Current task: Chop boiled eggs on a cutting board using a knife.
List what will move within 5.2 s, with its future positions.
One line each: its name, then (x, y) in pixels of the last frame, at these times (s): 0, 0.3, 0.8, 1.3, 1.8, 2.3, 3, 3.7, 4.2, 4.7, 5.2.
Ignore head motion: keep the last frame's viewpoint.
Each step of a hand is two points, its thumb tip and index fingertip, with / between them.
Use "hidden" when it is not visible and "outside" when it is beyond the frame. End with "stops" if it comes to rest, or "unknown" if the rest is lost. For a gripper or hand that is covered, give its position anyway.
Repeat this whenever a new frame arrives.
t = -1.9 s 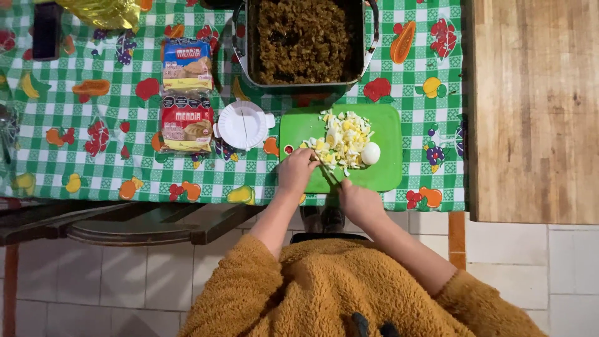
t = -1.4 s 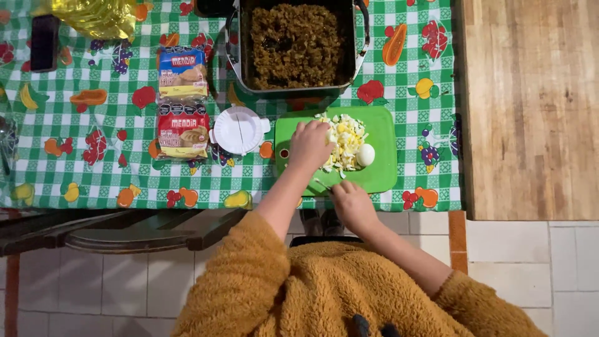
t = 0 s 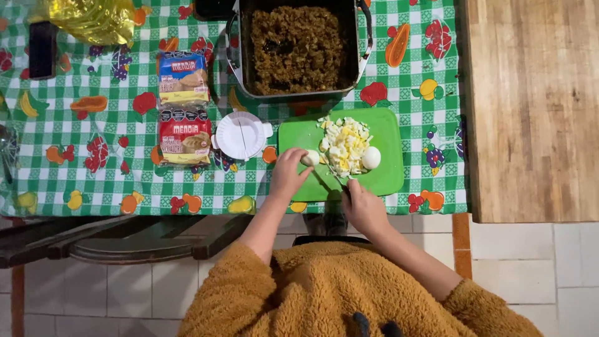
small kitchen knife: (338, 181) (337, 173) (328, 166) (337, 172) (334, 175) (334, 180) (325, 175) (330, 180) (329, 181) (327, 178) (337, 171)
left hand: (311, 169)/(304, 153) (310, 162)/(307, 144) (313, 167)/(319, 157) (320, 172)/(311, 153) (318, 168)/(314, 160) (316, 165)/(311, 160) (313, 165)/(309, 164) (313, 165)/(310, 165) (313, 167)/(310, 167) (312, 167)/(310, 167) (319, 165)/(318, 162)
right hand: (342, 196)/(351, 189) (342, 193)/(344, 181) (346, 191)/(331, 167) (350, 200)/(345, 179) (355, 206)/(342, 180) (353, 208)/(339, 182) (346, 203)/(331, 179) (353, 210)/(338, 186) (353, 211)/(338, 188) (349, 209)/(336, 186) (348, 204)/(343, 178)

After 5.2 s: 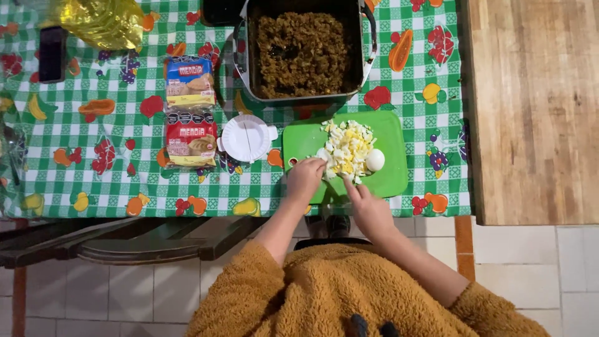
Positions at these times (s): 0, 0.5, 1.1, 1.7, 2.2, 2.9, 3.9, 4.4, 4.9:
small kitchen knife: (341, 173) (350, 192) (341, 175) (333, 184) (325, 184) (347, 182) (346, 166) stops
left hand: (323, 167)/(321, 164) (348, 141)/(350, 133) (320, 179)/(316, 171) (317, 179)/(312, 176) (315, 180)/(310, 179) (312, 132)/(314, 125) (331, 156)/(327, 148) (330, 159)/(329, 151) (327, 159)/(326, 154)
right hand: (351, 206)/(346, 180) (370, 214)/(364, 198) (358, 205)/(352, 184) (357, 211)/(340, 188) (352, 211)/(334, 189) (365, 211)/(352, 186) (365, 203)/(354, 169) stops

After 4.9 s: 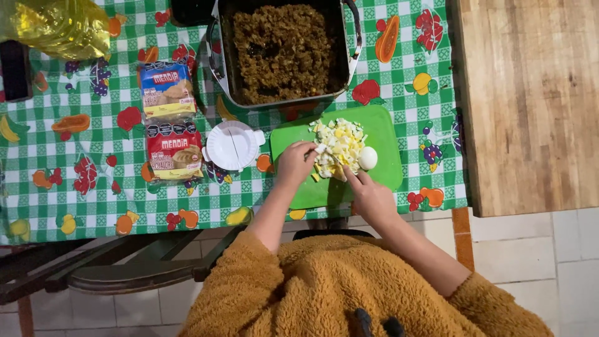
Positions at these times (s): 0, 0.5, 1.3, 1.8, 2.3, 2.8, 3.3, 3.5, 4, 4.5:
small kitchen knife: (340, 163) (332, 168) (331, 167) (344, 162) (357, 173) (348, 170) (325, 172) (332, 165) (330, 169) (330, 172)
whole peeled boiled egg: (367, 158) (367, 158) (367, 158) (367, 158) (370, 156) (378, 140) (275, 160) (289, 168) (296, 170) (288, 167)
pile of chopped egg: (339, 146) (339, 146) (339, 146) (339, 146) (339, 146) (339, 146) (339, 146) (331, 144) stops
left hand: (317, 154)/(315, 148) (311, 156)/(309, 148) (315, 169)/(311, 158) (322, 160)/(318, 147) (368, 159)/(377, 146) (373, 156)/(379, 142) (290, 164)/(277, 150) (299, 177)/(287, 159) (306, 177)/(293, 160) (298, 174)/(286, 159)
right hand: (360, 195)/(345, 168) (357, 198)/(340, 171) (352, 195)/(336, 169) (357, 204)/(349, 168) (356, 201)/(358, 169) (364, 197)/(352, 172) (351, 202)/(333, 177) (356, 194)/(340, 170) (351, 196)/(336, 171) (352, 199)/(336, 175)

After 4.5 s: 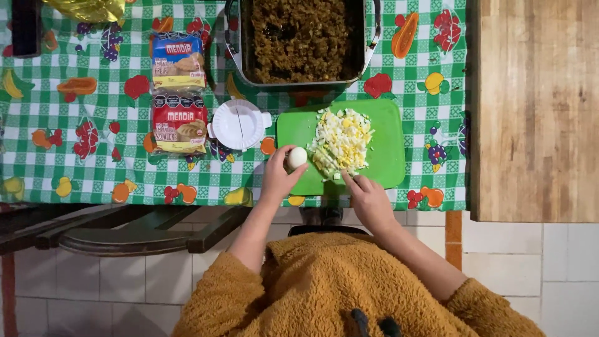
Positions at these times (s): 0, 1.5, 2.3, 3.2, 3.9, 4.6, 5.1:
small kitchen knife: (338, 167) (334, 169) (343, 166) (342, 181) (331, 170) (337, 166) (333, 166)
whole peeled boiled egg: (297, 157) (326, 164) (326, 171) (320, 167) (322, 165) (313, 157) (314, 156)
left hand: (306, 165)/(295, 149) (317, 173)/(332, 157) (321, 180)/(326, 163) (315, 175)/(324, 160) (318, 175)/(326, 161) (321, 164)/(309, 147) (320, 160)/(312, 149)
right hand: (358, 195)/(344, 170) (355, 197)/(337, 173) (366, 191)/(358, 175) (365, 205)/(352, 187) (351, 194)/(334, 173) (354, 197)/(347, 173) (355, 196)/(340, 171)

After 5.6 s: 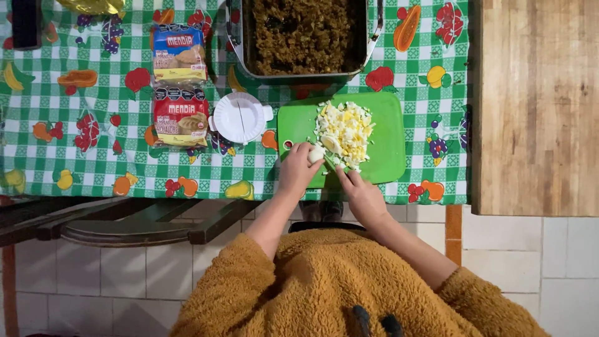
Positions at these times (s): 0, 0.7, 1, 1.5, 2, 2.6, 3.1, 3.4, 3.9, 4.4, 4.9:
small kitchen knife: (331, 163) (330, 161) (329, 163) (326, 157) (323, 159) (326, 165) (328, 165) (327, 160) (331, 165) (340, 174) (333, 174)
left hand: (322, 161)/(311, 149) (318, 162)/(309, 154) (318, 160)/(309, 153) (316, 160)/(309, 153) (316, 159)/(308, 153) (312, 158)/(306, 154) (314, 160)/(308, 157) (318, 157)/(310, 157) (315, 153)/(313, 153) (331, 140)/(331, 139) (331, 153)/(338, 144)
right hand: (353, 192)/(339, 167) (354, 193)/(338, 167) (353, 193)/(337, 167) (352, 192)/(335, 165) (348, 191)/(333, 166) (351, 196)/(335, 169) (350, 195)/(334, 170) (355, 191)/(339, 166) (354, 196)/(339, 170) (361, 201)/(347, 176) (355, 202)/(339, 177)

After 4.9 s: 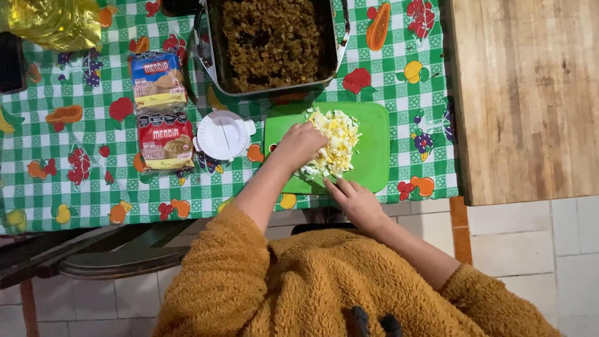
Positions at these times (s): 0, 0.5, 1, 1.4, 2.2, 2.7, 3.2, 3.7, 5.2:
small kitchen knife: (320, 175) (316, 160) (331, 161) (330, 168) (311, 167) (341, 169) (319, 161) (315, 160) (308, 162)
boiled egg half: (323, 145) (307, 129) (301, 163) (302, 164) (304, 163) (309, 165) (297, 153) (297, 153) (292, 156)
left hand: (317, 155)/(322, 145) (311, 133)/(304, 120) (306, 172)/(300, 151) (298, 172)/(305, 157) (300, 172)/(306, 158) (308, 172)/(310, 159) (304, 157)/(294, 147) (304, 159)/(294, 149) (299, 160)/(290, 152)
right hand: (346, 201)/(327, 177) (337, 186)/(323, 162) (353, 179)/(347, 162) (360, 182)/(343, 169) (340, 190)/(320, 167) (376, 184)/(356, 169) (340, 190)/(327, 167) (340, 191)/(323, 166) (335, 193)/(317, 167)

